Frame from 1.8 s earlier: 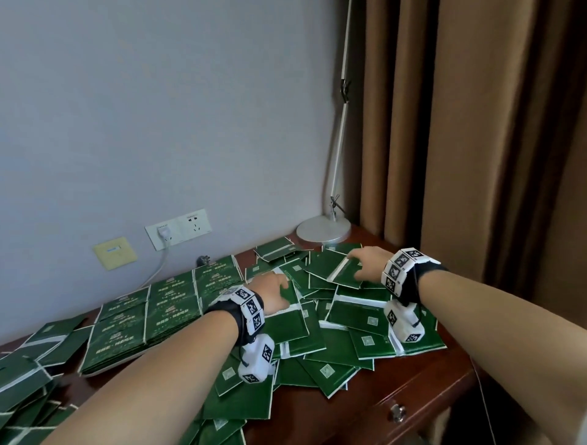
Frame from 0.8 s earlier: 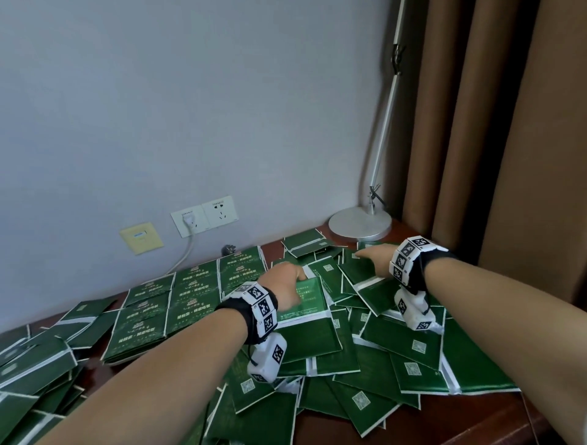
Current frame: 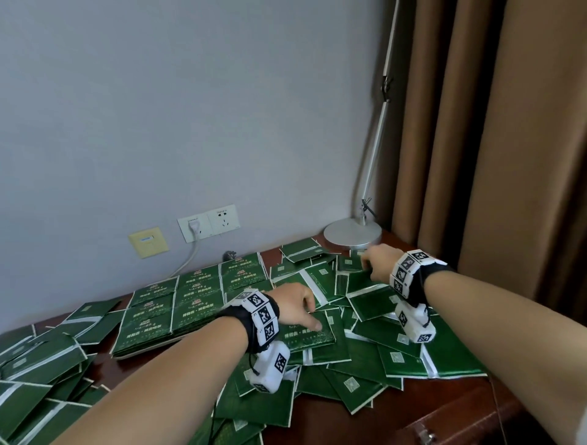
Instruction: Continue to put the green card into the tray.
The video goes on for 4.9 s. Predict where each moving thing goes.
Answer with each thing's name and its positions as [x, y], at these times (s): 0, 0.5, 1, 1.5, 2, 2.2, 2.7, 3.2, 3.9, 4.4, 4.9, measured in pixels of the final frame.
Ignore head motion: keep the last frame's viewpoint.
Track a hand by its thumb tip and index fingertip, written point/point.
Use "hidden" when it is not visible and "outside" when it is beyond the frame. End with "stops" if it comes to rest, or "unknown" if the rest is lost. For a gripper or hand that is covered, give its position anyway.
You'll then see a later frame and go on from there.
green folding card: [305, 333] [314, 330] [312, 321] [232, 309] [164, 297] [168, 298] [170, 304] [163, 301] [150, 306] stops
green folding card: [370, 292] [371, 308] [360, 296] [280, 282] [239, 274] [240, 275] [242, 281] [234, 278] [239, 278] stops
green folding card: hidden hidden hidden [116, 429] [116, 429] [116, 429] [116, 429] [116, 429] [116, 429] [119, 433] [129, 437]
left hand: [323, 328]/[314, 313] [307, 359]/[307, 326] [300, 351]/[300, 321] [211, 341]/[210, 313] [141, 323]/[144, 300] [144, 319]/[148, 297] [146, 318]/[154, 299] [140, 308]/[147, 295] [100, 392]/[120, 363] [101, 444]/[122, 400] outside/[132, 404]
right hand: [377, 276]/[367, 276] [393, 320]/[378, 301] [370, 314]/[365, 292] [285, 300]/[279, 280] [238, 281]/[230, 267] [239, 279]/[231, 267] [241, 285]/[233, 273] [229, 277]/[225, 265] [193, 363]/[184, 337] [179, 400]/[177, 356] [182, 399]/[174, 352]

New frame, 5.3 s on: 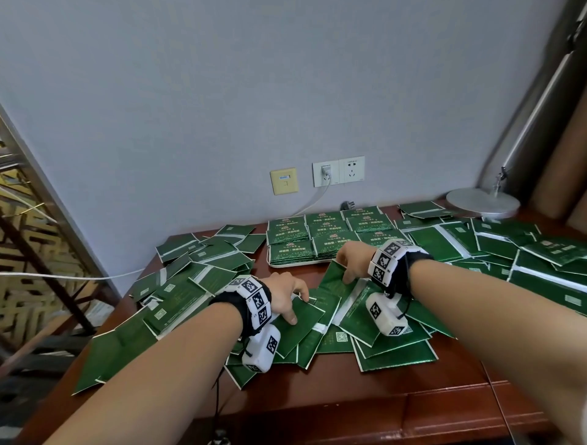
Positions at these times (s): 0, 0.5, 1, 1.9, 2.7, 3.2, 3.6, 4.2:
green folding card: [293, 321] [300, 317] [326, 284] [323, 293] [333, 295] [318, 257] [300, 245] [300, 248]
green folding card: [350, 301] [344, 265] [380, 264] [396, 287] [389, 285] [381, 248] [377, 236] [372, 237]
left hand: [295, 324]/[305, 300] [299, 322]/[304, 299] [326, 266]/[323, 257] [293, 289]/[315, 290] [333, 312]/[329, 294] [317, 274]/[313, 257] [294, 258]/[296, 243] [296, 261]/[297, 245]
right hand: [346, 283]/[343, 270] [353, 247]/[349, 239] [398, 248]/[387, 226] [402, 301]/[402, 285] [404, 303]/[394, 280] [401, 266]/[385, 249] [400, 239]/[379, 231] [393, 238]/[375, 232]

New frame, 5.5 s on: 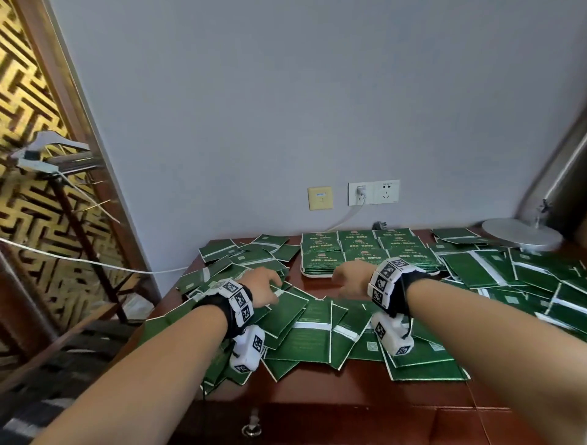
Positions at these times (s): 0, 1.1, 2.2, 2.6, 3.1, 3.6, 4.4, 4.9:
green folding card: [280, 307] [278, 310] [297, 303] [312, 289] [321, 302] [321, 295] [324, 227] [326, 233]
green folding card: [307, 328] [326, 318] [351, 312] [360, 305] [358, 306] [354, 298] [364, 225] [353, 229]
left hand: [276, 301]/[281, 285] [283, 305]/[288, 288] [307, 282]/[306, 280] [291, 274]/[295, 271] [319, 320]/[312, 300] [307, 298]/[313, 290] [310, 230]/[316, 228] [311, 234]/[320, 231]
right hand: [339, 289]/[334, 279] [330, 303]/[330, 287] [359, 325]/[357, 303] [378, 318]/[371, 298] [370, 327]/[364, 303] [368, 299]/[362, 294] [379, 220]/[373, 220] [364, 225]/[357, 225]

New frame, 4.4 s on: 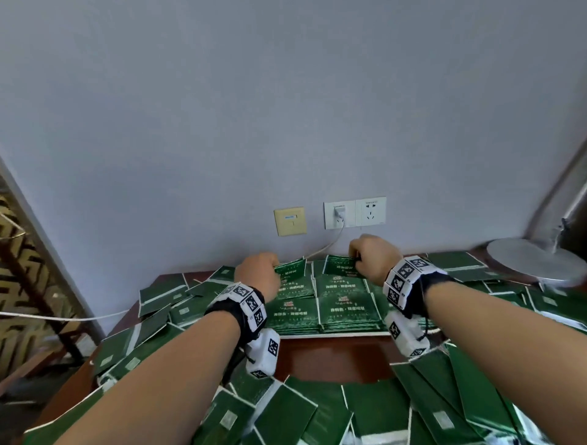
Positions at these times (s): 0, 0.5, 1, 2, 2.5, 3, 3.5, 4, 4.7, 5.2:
green folding card: [341, 266] [333, 270] [331, 274] [329, 268] [334, 264] stops
green folding card: hidden hidden hidden hidden [263, 412] [263, 412] [266, 412] [287, 419] [295, 383] [283, 398]
green folding card: outside outside outside outside outside outside outside [370, 420] [376, 409] [376, 407]
left hand: [271, 275]/[280, 272] [278, 271]/[290, 265] [279, 275]/[291, 270] [289, 272]/[289, 264] [254, 354]/[259, 331] [242, 422]/[250, 386] [262, 423]/[271, 384] [287, 433]/[304, 391] [295, 342]/[284, 345] [253, 371]/[266, 364]
right hand: [361, 259]/[353, 259] [344, 259]/[335, 259] [337, 264]/[332, 260] [330, 273]/[325, 260] [320, 352]/[314, 324] outside/[318, 398] [318, 418]/[317, 385] [384, 387]/[371, 363] [389, 366]/[374, 364] [388, 363]/[363, 351]

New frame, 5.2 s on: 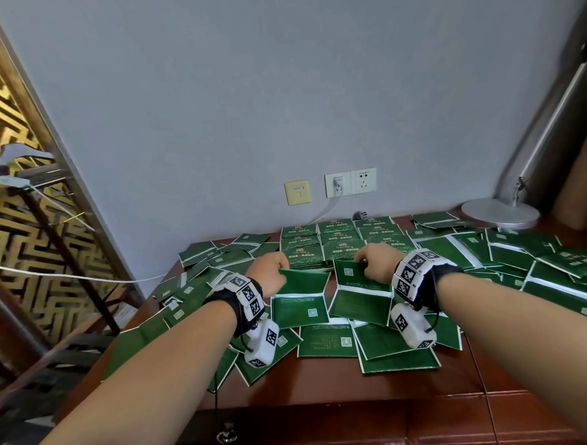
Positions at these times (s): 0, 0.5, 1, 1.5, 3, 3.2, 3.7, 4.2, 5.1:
green folding card: [300, 296] [312, 309] [314, 310] [308, 290] [309, 236] [310, 238] [303, 238] stops
green folding card: [362, 291] [356, 303] [349, 303] [345, 281] [333, 233] stops
green folding card: [326, 337] [326, 337] [326, 337] [326, 337] [326, 337] [326, 337] [326, 337] [326, 337] [328, 325]
green folding card: [380, 337] [380, 337] [380, 337] [380, 337] [380, 337] [380, 337] [380, 337] [380, 337] [374, 324]
left hand: [278, 279]/[287, 272] [306, 320]/[303, 303] [306, 330]/[304, 302] [308, 314]/[300, 282] [302, 246]/[305, 235] [305, 245]/[309, 236] [293, 239]/[300, 231] [291, 283]/[297, 271] [328, 316]/[323, 287]
right hand: [371, 268]/[354, 266] [353, 306]/[352, 291] [364, 319]/[355, 294] [360, 298]/[352, 278] [347, 236]/[335, 233] [340, 236]/[334, 235] [336, 232]/[330, 226] [354, 273]/[343, 261] [371, 310]/[354, 288]

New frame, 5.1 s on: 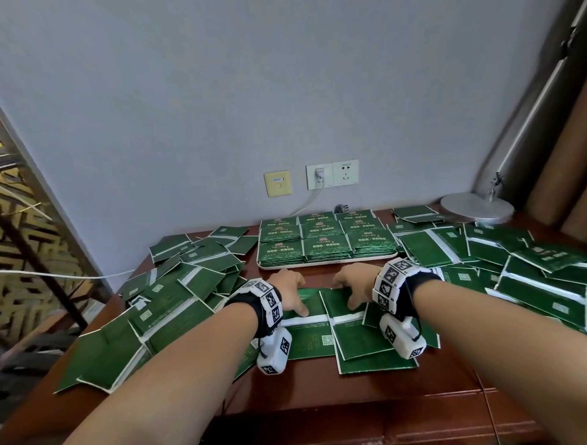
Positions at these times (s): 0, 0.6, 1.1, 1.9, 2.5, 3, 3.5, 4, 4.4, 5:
green folding card: [307, 322] [269, 291] [285, 299] [284, 288] [285, 245] stops
green folding card: [353, 319] [327, 290] [317, 300] [320, 292] [325, 242] [320, 245] [325, 243] stops
left hand: [307, 313]/[302, 283] [250, 275]/[260, 270] [292, 301]/[274, 302] [266, 291]/[273, 291] [279, 270]/[274, 246] [279, 260]/[283, 243] [287, 235]/[288, 240] [336, 263]/[346, 263] [375, 284]/[373, 272] [389, 277]/[381, 265]
right hand: [350, 307]/[334, 284] [328, 269]/[322, 267] [320, 313]/[320, 293] [330, 315]/[321, 285] [338, 257]/[328, 235] [325, 254]/[319, 238] [329, 243]/[329, 242] [399, 266]/[391, 266] [416, 294]/[398, 272] [422, 296]/[402, 282]

